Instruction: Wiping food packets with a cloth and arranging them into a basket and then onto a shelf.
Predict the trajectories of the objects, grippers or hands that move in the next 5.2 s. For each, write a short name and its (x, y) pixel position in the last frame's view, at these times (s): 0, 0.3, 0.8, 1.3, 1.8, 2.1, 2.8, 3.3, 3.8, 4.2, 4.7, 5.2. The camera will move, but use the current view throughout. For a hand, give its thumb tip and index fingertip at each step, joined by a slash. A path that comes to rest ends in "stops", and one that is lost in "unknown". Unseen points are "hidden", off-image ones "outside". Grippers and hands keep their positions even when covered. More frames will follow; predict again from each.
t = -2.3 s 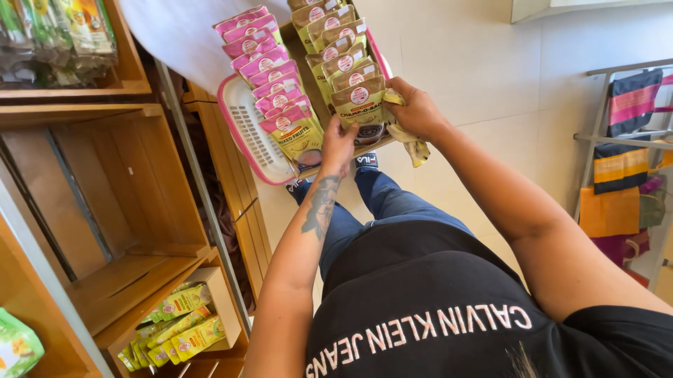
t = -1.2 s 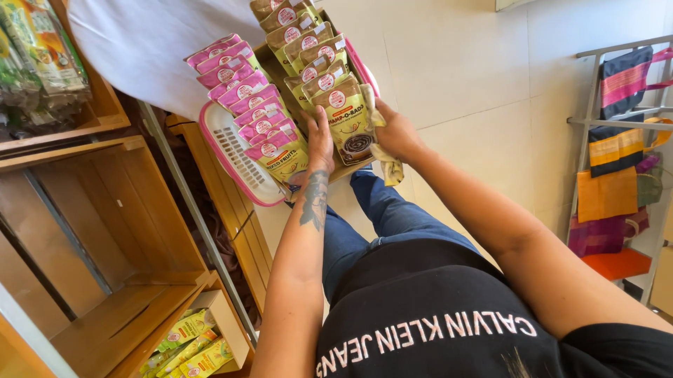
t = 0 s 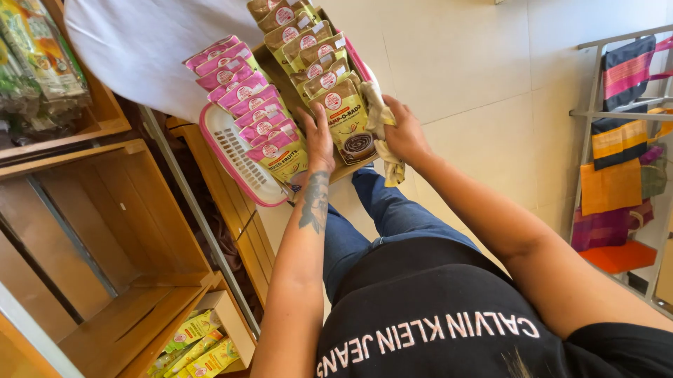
pale yellow wiping cloth: (384, 139) (359, 148) (256, 221) (230, 197) (245, 188) (228, 176) (216, 186) (218, 184) (198, 194) (220, 202) (238, 251) (354, 188)
brown and yellow Champ-O-Rado packet: hidden hidden hidden hidden hidden hidden (247, 141) (232, 139) (213, 163) (227, 231) (232, 243) (310, 163)
left hand: (317, 106)/(299, 110) (314, 139)/(313, 137) (244, 206)/(246, 194) (226, 189)/(232, 178) (273, 147)/(265, 134) (305, 135)/(296, 120) (250, 173)/(241, 153) (243, 151)/(228, 143) (231, 187)/(211, 171) (217, 250)/(206, 232) (211, 257)/(237, 220) (315, 169)/(305, 159)
right hand: (388, 125)/(379, 97) (359, 150)/(353, 118) (268, 230)/(244, 207) (240, 212)/(225, 189) (250, 195)/(240, 169) (242, 191)/(226, 163) (228, 193)/(210, 172) (227, 186)/(208, 167) (219, 201)/(190, 186) (212, 198)/(185, 184) (240, 262)/(220, 243) (319, 174)/(318, 149)

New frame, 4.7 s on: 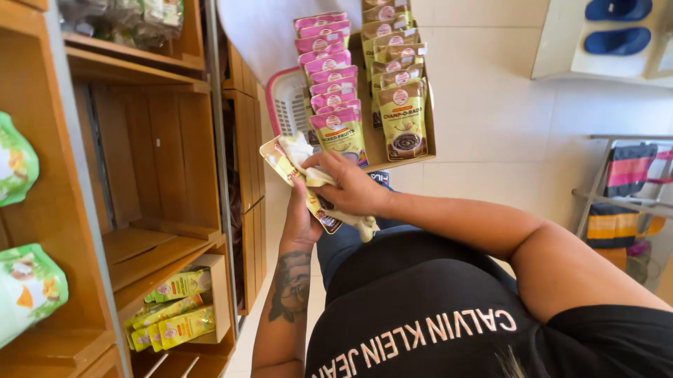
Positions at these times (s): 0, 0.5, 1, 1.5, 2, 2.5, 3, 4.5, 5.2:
pale yellow wiping cloth: (319, 178) (431, 159) (439, 141) (424, 161) (434, 145) (439, 136) (433, 160) (432, 168) (440, 162)
brown and yellow Champ-O-Rado packet: (404, 121) (404, 121) (404, 121) (404, 121) (404, 121) (404, 121) (404, 121) (404, 121) (414, 112)
brown and yellow Champ-O-Rado packet: (298, 181) (385, 132) (404, 109) (399, 107) (393, 108) (402, 97) (400, 107) (389, 116) (408, 115)
left hand: (287, 179)/(311, 160) (397, 134)/(384, 126) (412, 126)/(376, 102) (414, 124)/(383, 99) (414, 133)/(375, 102) (412, 125)/(379, 85) (413, 132)/(376, 96) (405, 136)/(371, 107) (410, 136)/(387, 108)
right hand: (316, 190)/(305, 165) (403, 136)/(405, 115) (423, 112)/(426, 97) (413, 135)/(421, 122) (409, 124)/(427, 91) (415, 111)/(430, 85) (424, 130)/(427, 106) (415, 138)/(420, 128) (431, 128)/(436, 121)

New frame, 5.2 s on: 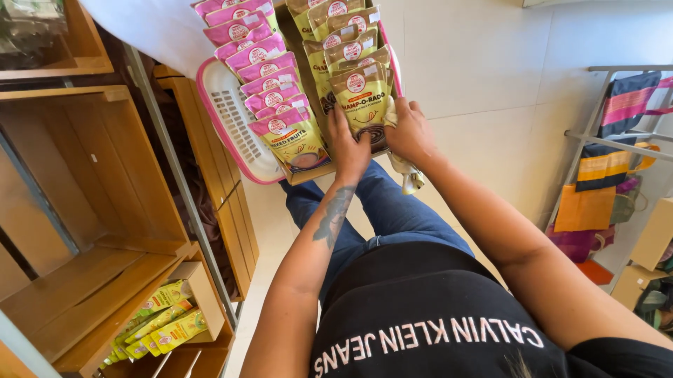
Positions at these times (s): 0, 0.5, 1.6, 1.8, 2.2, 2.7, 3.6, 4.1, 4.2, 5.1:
pale yellow wiping cloth: (402, 163) (400, 151) (423, 184) (396, 170) (395, 173) (398, 170) (390, 86) (389, 74) (388, 67) (390, 27)
brown and yellow Champ-O-Rado packet: (377, 92) (378, 93) (374, 90) (376, 90) hidden hidden (372, 85) (369, 76) (372, 71) (378, 82)
brown and yellow Champ-O-Rado packet: (363, 105) (349, 111) (341, 102) (344, 102) (358, 97) (360, 100) (343, 102) (349, 101) (350, 98) (348, 92)
left hand: (367, 132)/(337, 101) (360, 92)/(315, 89) (368, 104)/(316, 97) (371, 106)/(321, 94) (373, 128)/(334, 93) (366, 125)/(336, 88) (341, 76)/(308, 69) (334, 67)/(307, 55) (321, 60)/(297, 51) (318, 40)/(298, 22)
right hand: (389, 124)/(395, 113) (386, 114)/(398, 101) (373, 133)/(378, 114) (371, 134)/(380, 117) (369, 131)/(386, 111) (371, 127)/(387, 100) (389, 98)/(406, 43) (390, 73)/(395, 35) (392, 68)/(402, 22) (391, 6)/outside

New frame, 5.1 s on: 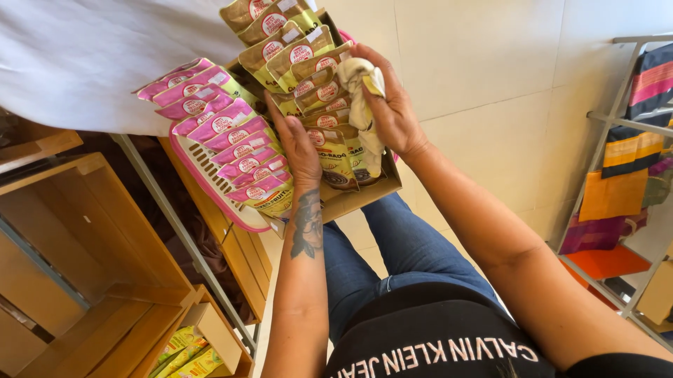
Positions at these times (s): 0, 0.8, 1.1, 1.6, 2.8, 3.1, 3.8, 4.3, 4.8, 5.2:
pale yellow wiping cloth: (363, 105) (407, 189) (406, 199) (394, 196) (402, 194) (396, 180) (407, 181) (344, 232) (212, 271) (86, 258)
brown and yellow Champ-O-Rado packet: (361, 155) (361, 155) (361, 155) (361, 155) (361, 155) (322, 148) (309, 168) (248, 253) (148, 320) (57, 317)
brown and yellow Champ-O-Rado packet: (330, 158) (338, 154) (337, 161) (354, 163) (355, 163) (365, 155) (358, 165) (296, 229) (186, 278) (85, 268)
cardboard tray of food packets: (276, 128) (276, 128) (276, 128) (276, 128) (276, 128) (287, 136) (291, 153) (215, 250) (110, 343) (49, 341)
left hand: (289, 117)/(268, 93) (344, 170)/(314, 162) (351, 178)/(312, 167) (357, 184)/(323, 164) (296, 207)/(280, 204) (232, 189)/(242, 180) (235, 196)/(239, 178) (197, 294)/(197, 275) (147, 355)/(154, 338) (98, 342)/(108, 326)
right hand: (362, 82)/(357, 45) (383, 153)/(384, 131) (380, 161)/(381, 139) (381, 157)/(377, 138) (390, 151)/(383, 135) (387, 145)/(383, 124) (375, 143)/(370, 133) (300, 210)/(288, 192) (159, 272)/(148, 259) (26, 278)/(21, 269)

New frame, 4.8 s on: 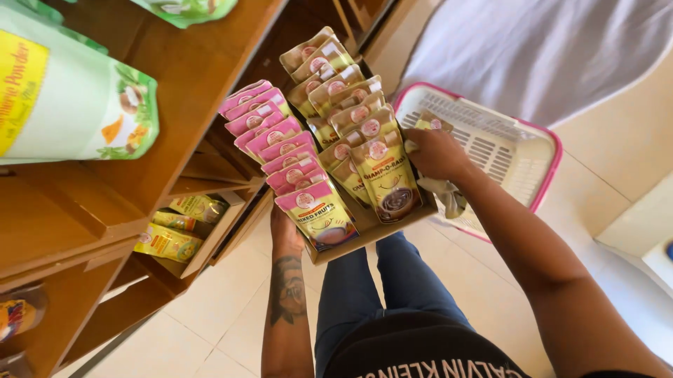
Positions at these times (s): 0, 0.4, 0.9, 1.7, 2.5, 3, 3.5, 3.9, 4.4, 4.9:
pale yellow wiping cloth: (442, 191) (365, 94) (322, 56) hidden (311, 52) (296, 62) (298, 61) (296, 56) (290, 70) (275, 47)
brown and yellow Champ-O-Rado packet: (345, 170) (270, 103) (263, 93) hidden hidden hidden hidden hidden hidden hidden
brown and yellow Champ-O-Rado packet: (386, 176) (308, 95) (285, 72) (301, 93) (271, 39) (274, 53) (277, 66) (279, 75) (243, 44) (233, 32)
cardboard tray of food packets: (326, 152) (257, 98) (248, 87) (279, 84) (245, 10) stops
left hand: (280, 190)/(292, 185) (215, 140)/(231, 139) (216, 124)/(227, 123) (225, 144)/(227, 143) (234, 74)/(231, 71) (255, 57)/(252, 79) (257, 67)/(252, 84) (252, 76)/(250, 89) (243, 48)/(236, 62) (236, 38)/(223, 57)
right hand: (411, 154)/(401, 140) (319, 58)/(311, 50) (286, 29)/(280, 29) (281, 41)/(285, 36) (295, 19)/(280, 13) (281, 54)/(279, 50) (276, 41)/(280, 39) (270, 42)/(280, 43) (260, 45)/(266, 47) (249, 27)/(244, 21)

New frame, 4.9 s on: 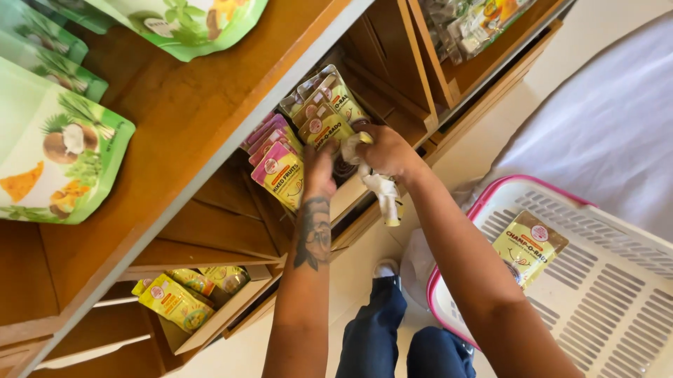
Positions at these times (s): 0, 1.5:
pale yellow wiping cloth: (376, 181) (414, 243)
brown and yellow Champ-O-Rado packet: (329, 136) (376, 158)
left hand: (330, 140)/(308, 147) (394, 181)/(358, 149)
right hand: (352, 154)/(347, 137) (383, 200)/(388, 209)

